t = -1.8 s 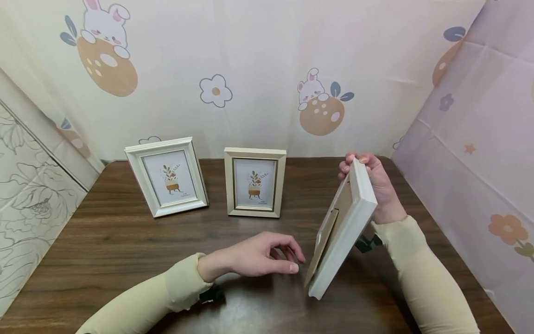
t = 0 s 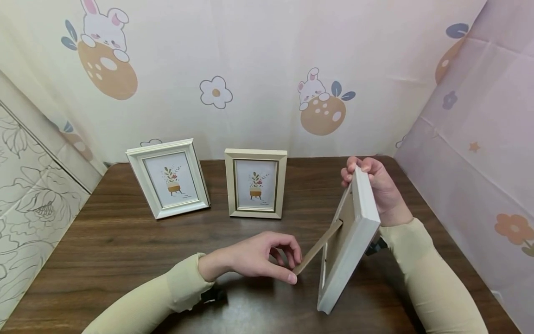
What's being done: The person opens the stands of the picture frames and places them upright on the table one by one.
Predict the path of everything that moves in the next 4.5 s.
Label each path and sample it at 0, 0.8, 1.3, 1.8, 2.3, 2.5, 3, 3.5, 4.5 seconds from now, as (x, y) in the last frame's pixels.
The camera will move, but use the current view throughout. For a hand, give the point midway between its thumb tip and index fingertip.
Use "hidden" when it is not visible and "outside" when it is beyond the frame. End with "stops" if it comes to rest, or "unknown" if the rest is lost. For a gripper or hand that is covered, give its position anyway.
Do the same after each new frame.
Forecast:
white picture frame with fold-out stand: (347, 237) (355, 240) (356, 233) (358, 223) (359, 211) (358, 203) (356, 189) (355, 178) (351, 180)
left hand: (305, 273) (301, 270) (291, 265) (272, 250) (263, 244) (258, 242) (249, 233) (239, 222) (224, 209)
right hand: (373, 174) (376, 175) (386, 173) (397, 174) (406, 168) (410, 164) (415, 155) (412, 151) (400, 154)

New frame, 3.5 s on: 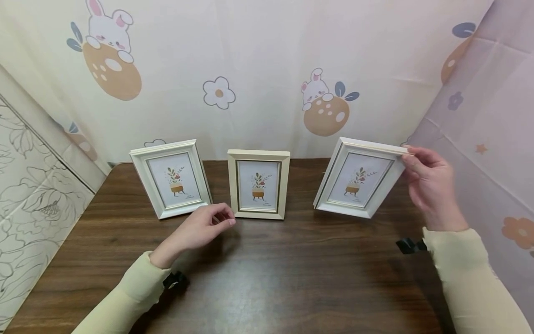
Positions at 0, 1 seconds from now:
left hand: (242, 222) (226, 209)
right hand: (417, 152) (404, 155)

